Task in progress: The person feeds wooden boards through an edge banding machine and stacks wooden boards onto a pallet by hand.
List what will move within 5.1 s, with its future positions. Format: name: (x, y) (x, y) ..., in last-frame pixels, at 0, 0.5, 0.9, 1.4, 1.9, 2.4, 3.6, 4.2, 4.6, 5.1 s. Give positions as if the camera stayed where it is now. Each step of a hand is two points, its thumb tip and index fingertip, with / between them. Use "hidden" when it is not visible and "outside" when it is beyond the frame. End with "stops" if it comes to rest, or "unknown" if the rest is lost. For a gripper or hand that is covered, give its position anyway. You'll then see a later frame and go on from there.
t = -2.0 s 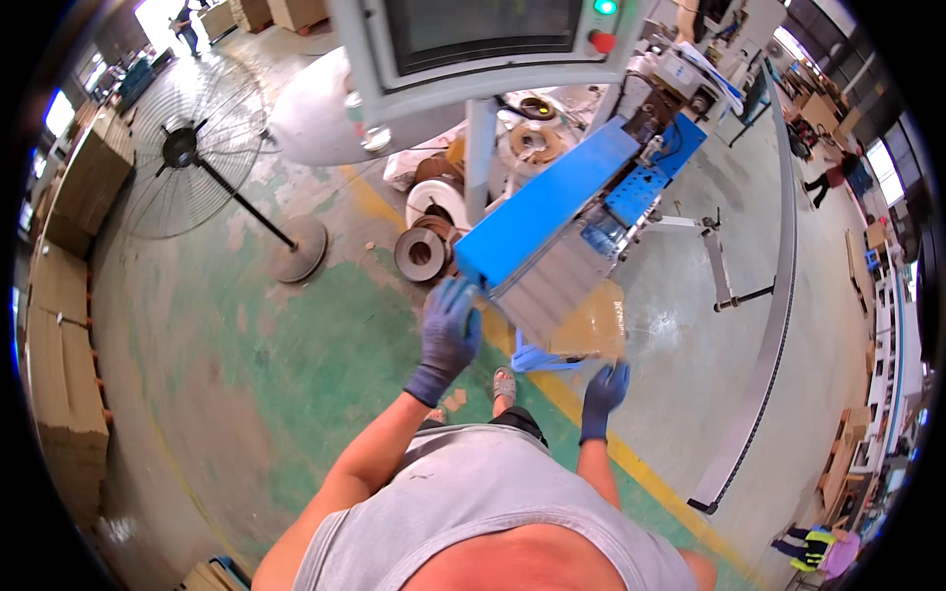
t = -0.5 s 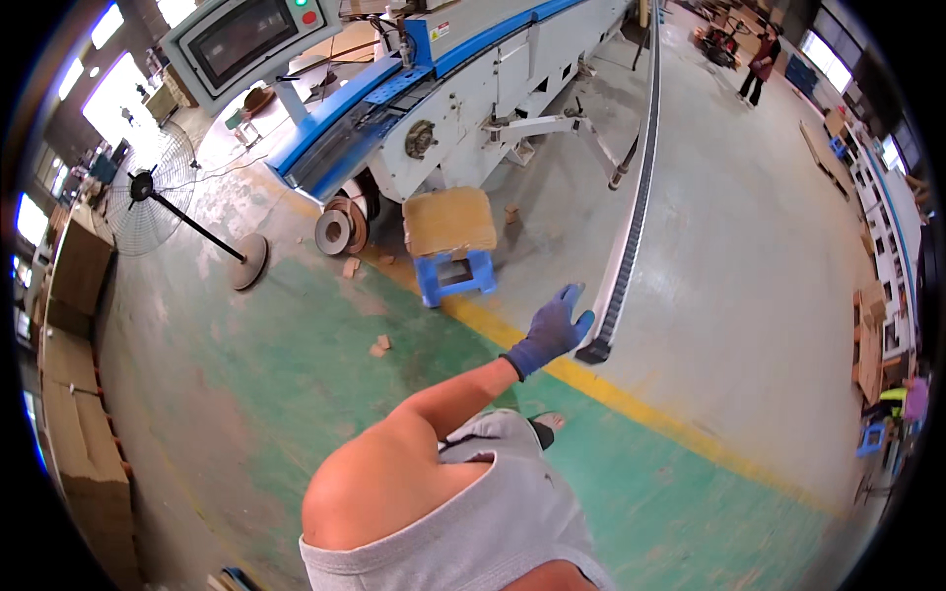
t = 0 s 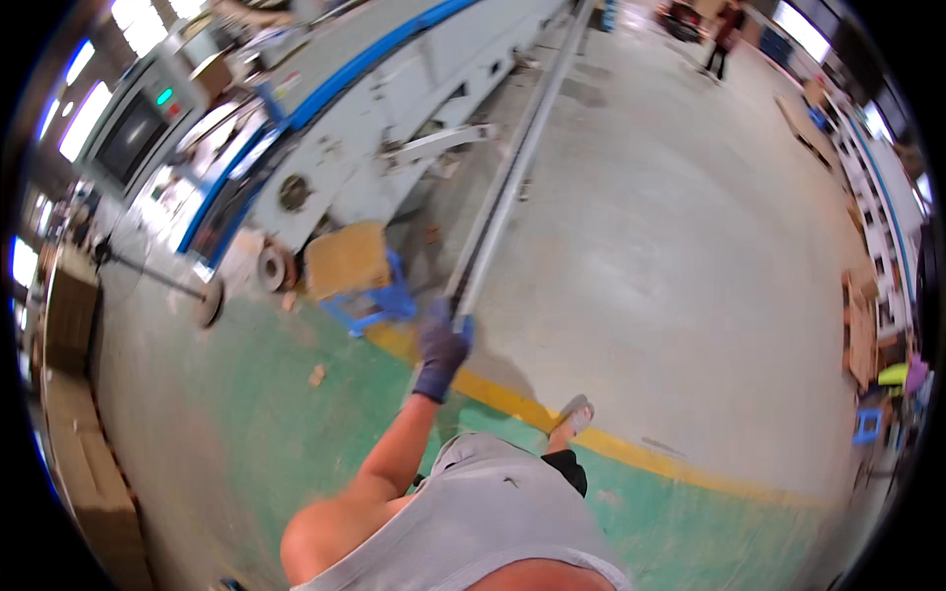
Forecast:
left hand: (467, 319)/(445, 300) (558, 233)/(535, 220) (636, 157)/(622, 152) (601, 141)/(597, 146) (598, 114)/(596, 116) (615, 44)/(614, 45) (646, 19)/(645, 18) (641, 1)/(639, 3) outside outside
right hand: (584, 516)/(583, 523) (695, 365)/(693, 369) (686, 271)/(689, 276) (694, 190)/(696, 193) (703, 136)/(702, 140) (685, 107)/(686, 112) (690, 48)/(692, 50) (684, 27)/(685, 29) (675, 23)/(677, 25) outside

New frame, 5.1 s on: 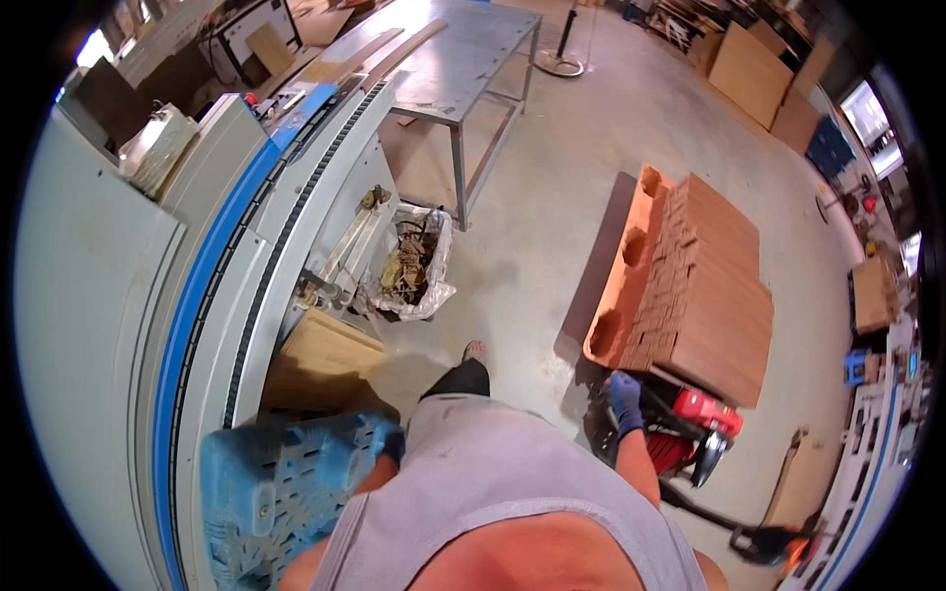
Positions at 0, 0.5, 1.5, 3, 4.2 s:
bundle of brown wooden strips: (404, 50) (404, 50) (404, 50) (435, 19) (446, 37)
left hand: (412, 431)/(409, 438) (429, 152)/(418, 149) (438, 136)/(417, 146) (435, 49)/(429, 51) (438, 56)/(439, 63)
right hand: (608, 377)/(604, 385) (597, 232)/(601, 236) (391, 54)/(379, 48) (482, 19)/(464, 20) (383, 59)/(359, 58)

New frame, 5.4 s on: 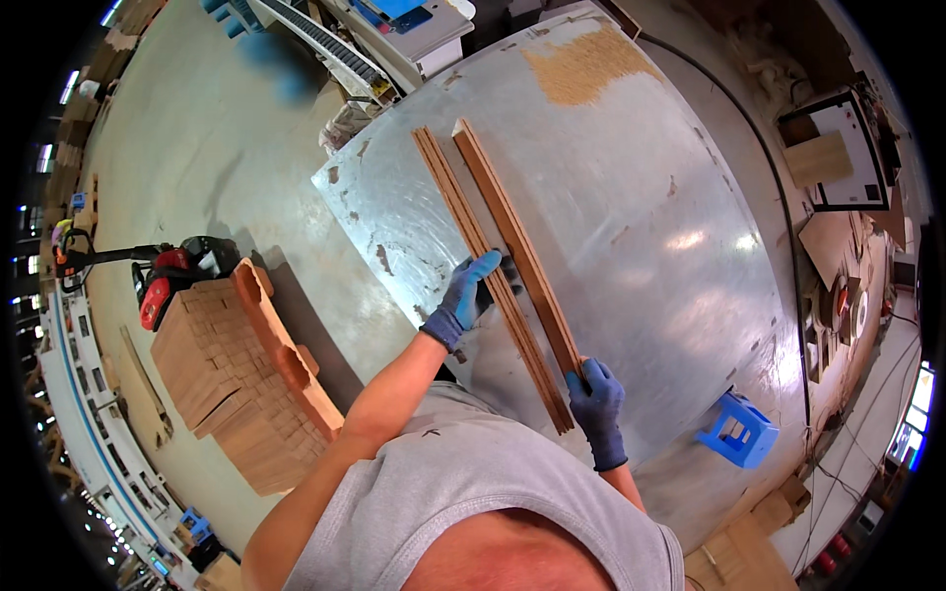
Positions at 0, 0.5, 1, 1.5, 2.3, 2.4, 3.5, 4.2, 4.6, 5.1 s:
bundle of brown wooden strips: (495, 278) (501, 276) (504, 274) (505, 269) (509, 268) (512, 270) (505, 278) (503, 277) (482, 306) (435, 322)
brown wooden strip: hidden hidden (466, 37) (483, 50) (558, 210) (559, 222) hidden hidden hidden hidden
brown wooden strip: hidden hidden hidden hidden hidden hidden (545, 244) (577, 242) (588, 240) (570, 211)
left hand: (495, 254)/(504, 254) (498, 252)/(513, 256) (504, 251)/(517, 258) (506, 259)/(517, 259) (510, 255)/(519, 255) (510, 254)/(519, 255) (497, 254)/(512, 254) (498, 251)/(513, 258) (482, 284)/(489, 282) (426, 300)/(438, 299)
right hand: (575, 374)/(581, 363) (558, 381)/(564, 363) (564, 368)/(566, 352) (541, 83)/(558, 76) (627, 318)/(615, 323) (626, 332)/(615, 338) (608, 365)/(612, 343) (643, 330)/(659, 312) (606, 293)/(625, 273) (602, 298)/(608, 300)

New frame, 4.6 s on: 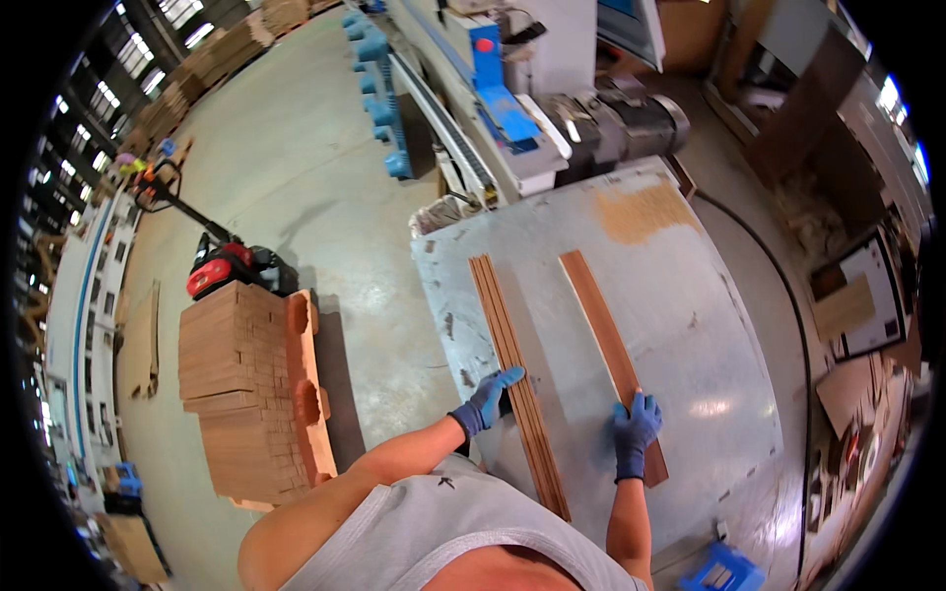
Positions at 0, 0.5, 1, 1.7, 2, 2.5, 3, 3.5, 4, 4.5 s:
bundle of brown wooden strips: (516, 387) (476, 387) (429, 398) (363, 418) (350, 436) (298, 440) (262, 442) (258, 430) (231, 423) (229, 420)
brown wooden strip: (615, 359) (605, 328) (577, 326) (607, 364) (605, 351) (592, 321) (592, 321) (592, 321) hidden hidden
left hand: (521, 370)/(526, 372) (472, 369)/(481, 372) (407, 369)/(426, 370) (337, 405)/(351, 399) (321, 425)/(334, 418) (287, 435)/(296, 429) (258, 437)/(263, 434) (231, 435)/(239, 431) (230, 423)/(234, 424) (223, 412)/(228, 415)
right hand: (621, 406)/(640, 391) (617, 404)/(622, 406) (591, 423)/(596, 416) (609, 407)/(623, 396) (601, 384)/(614, 371) (390, 457)/(385, 418) (323, 447)/(311, 421) (272, 429)/(264, 414) (267, 408)/(262, 391) (270, 412)/(267, 397)

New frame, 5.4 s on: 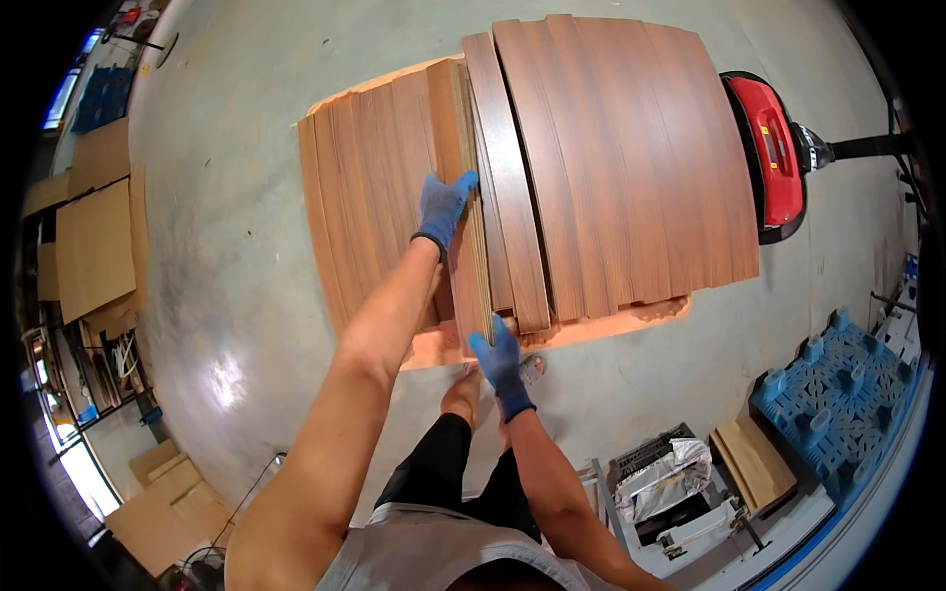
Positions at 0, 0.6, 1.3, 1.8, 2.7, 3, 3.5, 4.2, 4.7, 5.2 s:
bundle of brown wooden strips: (464, 204) (455, 195) (463, 195) (478, 193) (464, 193) (438, 193) (420, 199) (421, 223) hidden hidden
left hand: (472, 176)/(457, 179) (459, 184)/(450, 181) (465, 190)/(447, 186) (494, 194)/(457, 182) (480, 193)/(437, 176) (453, 194)/(411, 178) (437, 192)/(396, 184) (429, 221)/(421, 224) (434, 256)/(426, 254) (467, 383)/(465, 382)
right hand: (474, 333)/(485, 318) (468, 312)/(470, 309) (483, 310)/(487, 314) (489, 363)/(486, 364) (502, 368)/(507, 355) (507, 370)/(508, 360) (507, 369)/(504, 365) (493, 378)/(492, 379) (551, 454)/(551, 454) outside

